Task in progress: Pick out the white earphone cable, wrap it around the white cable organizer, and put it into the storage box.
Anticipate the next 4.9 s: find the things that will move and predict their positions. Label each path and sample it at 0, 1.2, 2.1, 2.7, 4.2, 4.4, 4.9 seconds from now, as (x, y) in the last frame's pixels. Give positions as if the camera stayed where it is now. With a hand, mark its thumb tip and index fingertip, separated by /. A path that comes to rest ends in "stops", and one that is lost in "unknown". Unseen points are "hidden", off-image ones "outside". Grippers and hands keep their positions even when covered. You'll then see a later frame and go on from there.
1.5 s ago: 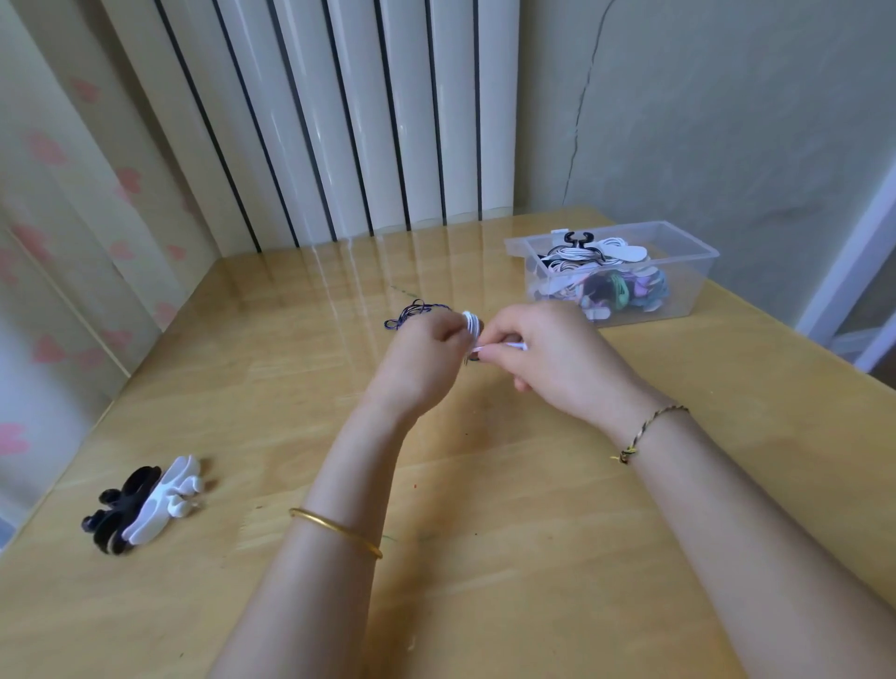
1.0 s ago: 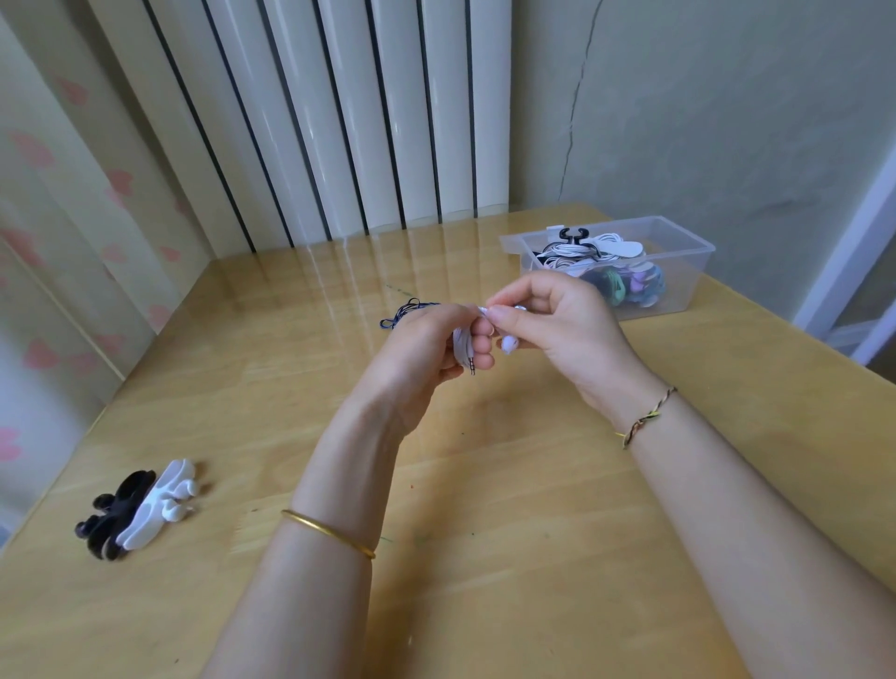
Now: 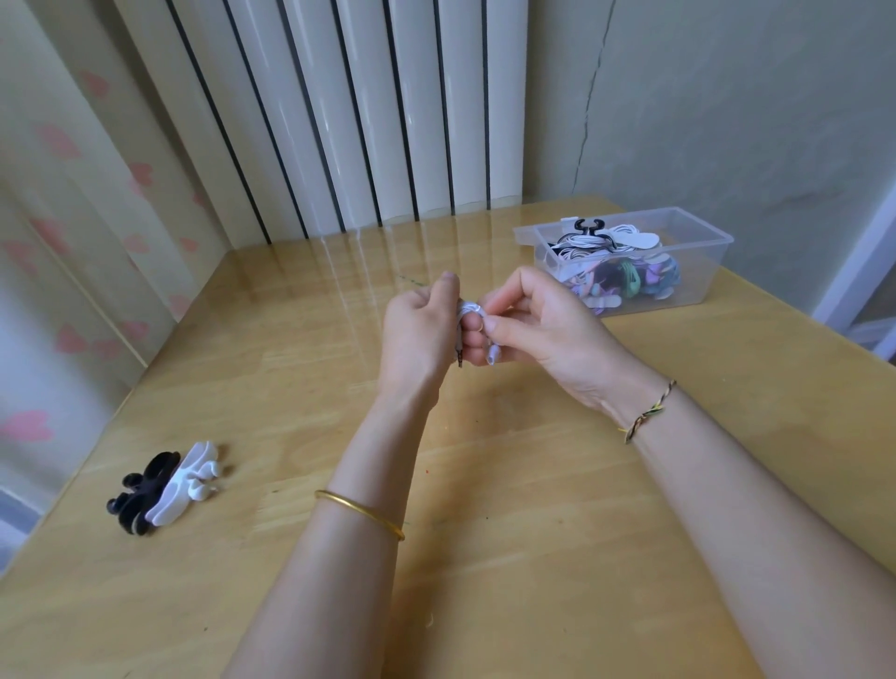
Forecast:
white earphone cable: (473, 319) (460, 351) (401, 366) (368, 397) (524, 351) (526, 351) (537, 335)
white cable organizer: (183, 483) (183, 483) (183, 483) (171, 489) (505, 415) (511, 406) (510, 367)
left hand: (451, 278)/(475, 321) (433, 295)/(435, 338) (367, 351)/(389, 335) (245, 436)/(251, 412) (513, 401)/(494, 399) (509, 405)/(499, 392) (520, 369)/(504, 352)
right hand: (481, 323)/(497, 315) (460, 349)/(473, 341) (417, 358)/(427, 354) (386, 386)/(393, 381) (533, 351)/(552, 341) (535, 349)/(552, 341) (544, 332)/(566, 328)

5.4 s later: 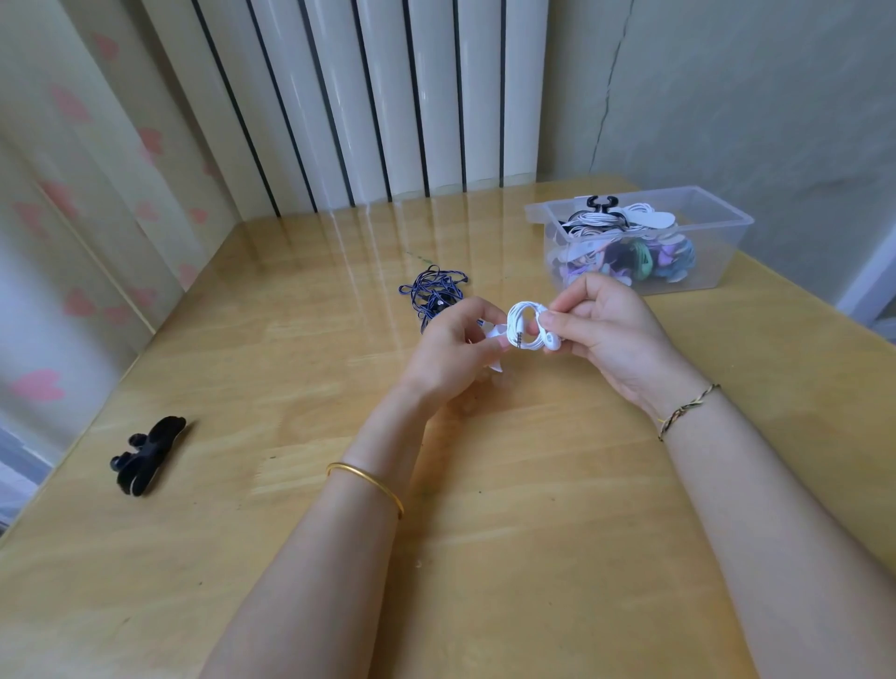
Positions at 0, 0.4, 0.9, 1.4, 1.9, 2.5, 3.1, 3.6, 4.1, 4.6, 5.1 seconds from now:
white earphone cable: (529, 326) (532, 328) (521, 330) (515, 330) (523, 327) (496, 325) (479, 321) (498, 322) (502, 307) (521, 309) (643, 221)
white cable organizer: (497, 340) (500, 339) (511, 346) (505, 334) (518, 327) (485, 320) (469, 315) (488, 320) (495, 311) (517, 306) (637, 220)
left hand: (509, 338)/(506, 328) (508, 338)/(511, 332) (508, 336)/(513, 331) (496, 323)/(511, 328) (506, 324)/(515, 291) (479, 294)/(485, 294) (456, 290)/(462, 299) (478, 293)/(480, 297) (481, 281)/(479, 282) (497, 293)/(495, 288) (601, 214)/(612, 211)
right hand: (539, 319)/(556, 312) (544, 318)/(559, 312) (533, 325)/(552, 321) (518, 323)/(519, 313) (528, 319)/(532, 309) (516, 319)/(506, 296) (479, 350)/(496, 335) (506, 317)/(514, 316) (507, 328)/(517, 319) (544, 310)/(547, 316) (658, 229)/(669, 229)

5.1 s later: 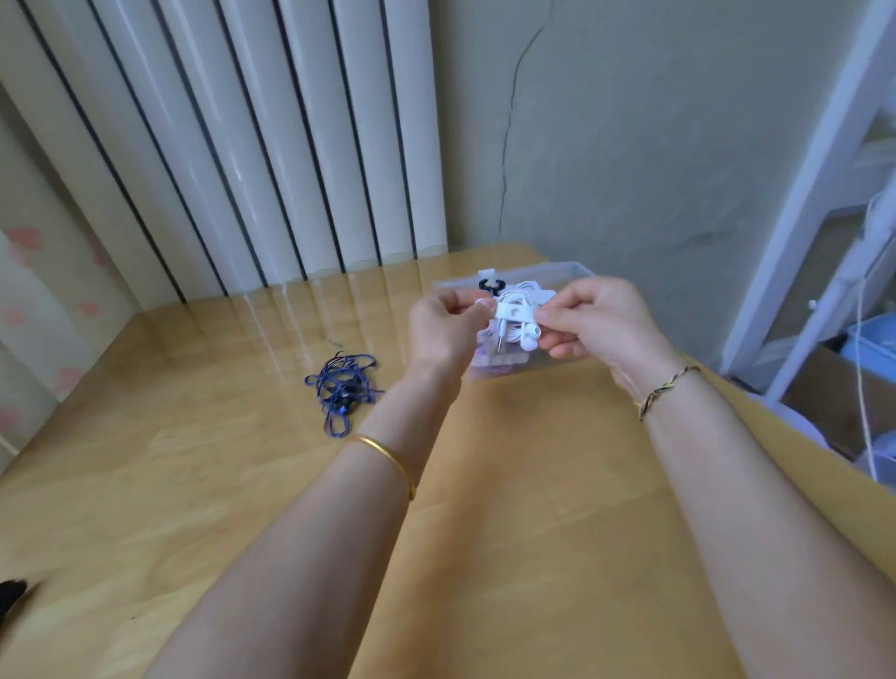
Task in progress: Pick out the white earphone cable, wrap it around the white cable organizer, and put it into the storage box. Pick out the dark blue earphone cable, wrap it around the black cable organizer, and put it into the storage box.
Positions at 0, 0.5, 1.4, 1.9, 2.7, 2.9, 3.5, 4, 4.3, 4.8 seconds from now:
white earphone cable: (518, 314) (570, 290) (575, 297) stops
white cable organizer: (512, 312) (568, 299) (575, 308) stops
dark blue earphone cable: (343, 388) (343, 388) (333, 387) (344, 414) (368, 438) (364, 436) (378, 421) (380, 401) (398, 413) (367, 439)
left hand: (485, 305)/(492, 303) (481, 283)/(503, 265) (138, 470)/(164, 425) (334, 435)/(337, 403) (330, 378)/(344, 392) (328, 360)/(349, 369) (298, 369)/(304, 365) (234, 343)/(227, 339) (257, 339)/(253, 338) (236, 329)/(224, 351)
right hand: (536, 317)/(543, 318) (593, 271)/(593, 261) (339, 409)/(348, 372) (338, 405)/(338, 415) (407, 339)/(406, 359) (362, 383)/(370, 398) (445, 337)/(452, 351) (474, 402)/(458, 415) (488, 401)/(463, 414) (386, 415)/(385, 417)

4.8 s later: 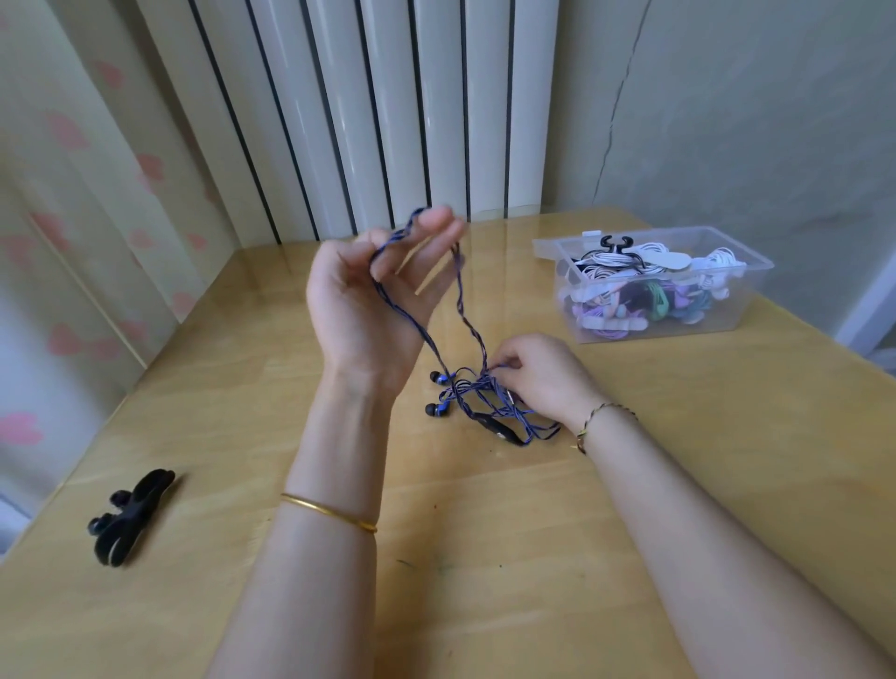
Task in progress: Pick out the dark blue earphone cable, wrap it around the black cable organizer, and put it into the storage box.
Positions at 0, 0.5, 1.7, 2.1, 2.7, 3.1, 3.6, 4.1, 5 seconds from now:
dark blue earphone cable: (483, 388) (489, 394) (490, 365) (462, 368) (486, 391) (494, 409) (501, 422) (491, 380) (440, 312)
left hand: (389, 253)/(384, 271) (427, 324)/(460, 242) (389, 293)/(413, 306) (308, 286)/(318, 270) (414, 366)/(369, 363) (428, 394)/(432, 390) (444, 366)/(437, 366) (491, 268)/(482, 268) (378, 159)/(395, 200)
right hand: (492, 368)/(488, 370) (497, 316)/(490, 320) (586, 251)/(599, 268) (517, 349)/(541, 358) (584, 293)/(586, 298) (567, 378)/(593, 377) (522, 402)/(535, 423) (532, 265)/(518, 269) (591, 273)/(615, 303)

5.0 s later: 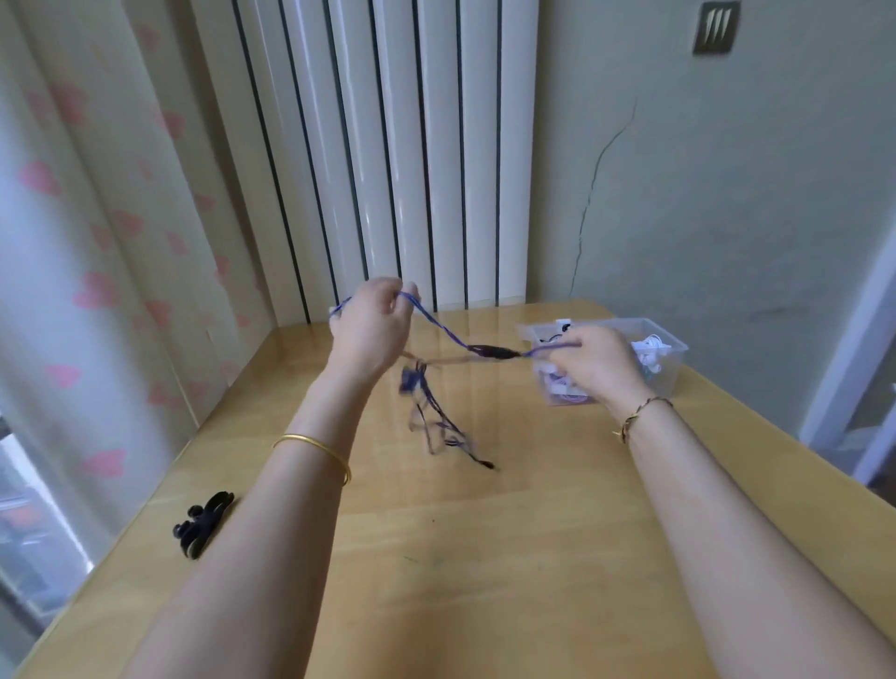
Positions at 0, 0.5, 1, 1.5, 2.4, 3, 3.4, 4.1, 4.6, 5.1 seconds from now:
dark blue earphone cable: (441, 375) (445, 387) (490, 375) (461, 398) (475, 440) (492, 449) (504, 460) (516, 463) (501, 470) (508, 477)
left hand: (406, 280)/(414, 303) (344, 339)/(356, 343) (368, 358)/(373, 347) (354, 350)/(368, 341) (438, 328)/(438, 336) (415, 333)/(423, 338) (416, 448)/(412, 453) (518, 387)/(534, 392) (488, 314)/(495, 327) (478, 339)/(484, 356)
right hand: (544, 351)/(560, 372) (519, 384)/(564, 379) (565, 359)/(588, 375) (599, 429)/(598, 432) (452, 362)/(456, 375) (496, 350)/(502, 350) (498, 320)/(504, 319) (509, 286)/(517, 289) (535, 342)/(495, 367) (543, 343)/(530, 315)

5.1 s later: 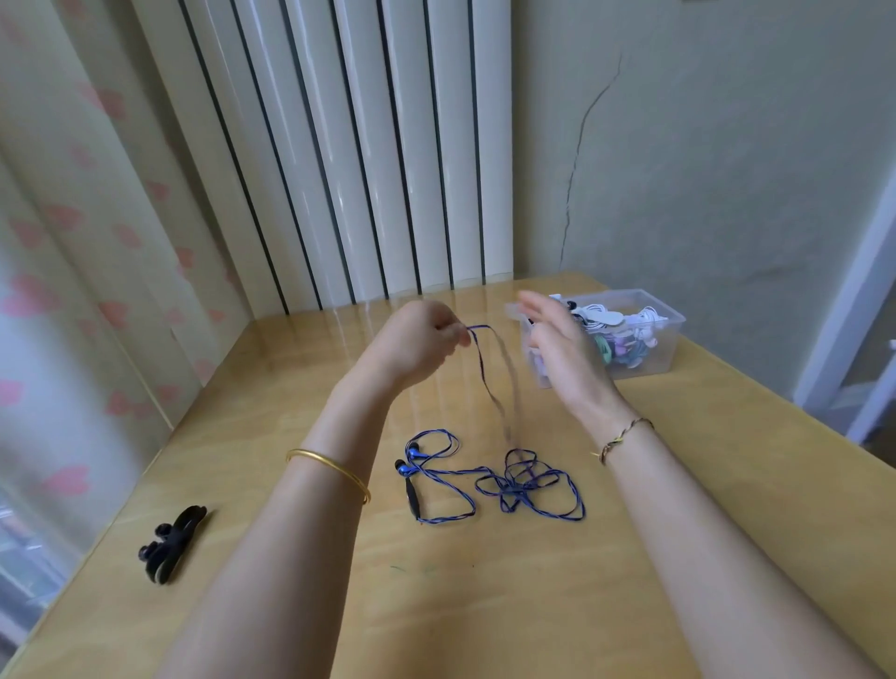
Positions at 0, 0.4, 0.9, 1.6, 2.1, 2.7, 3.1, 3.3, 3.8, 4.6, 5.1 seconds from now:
dark blue earphone cable: (498, 473) (504, 477) (508, 477) (516, 476) (509, 466) (508, 465) (491, 452) (501, 450) (519, 467) (532, 470) (502, 430)
left hand: (458, 325)/(466, 343) (481, 346)/(496, 351) (453, 317)/(458, 304) (485, 339)/(518, 350) (455, 320)/(466, 314) (465, 307)/(484, 300) (489, 337)/(493, 368) (478, 310)/(486, 333) (409, 269)/(427, 277) (478, 294)/(498, 338) (474, 308)/(492, 336)
right hand: (530, 325)/(514, 294) (494, 334)/(485, 344) (466, 374)/(465, 392) (510, 312)/(507, 329) (475, 363)/(473, 387) (489, 363)/(479, 386) (504, 340)/(509, 345) (511, 343)/(507, 337) (540, 397)/(522, 392) (528, 291)/(522, 312) (526, 298)/(518, 320)

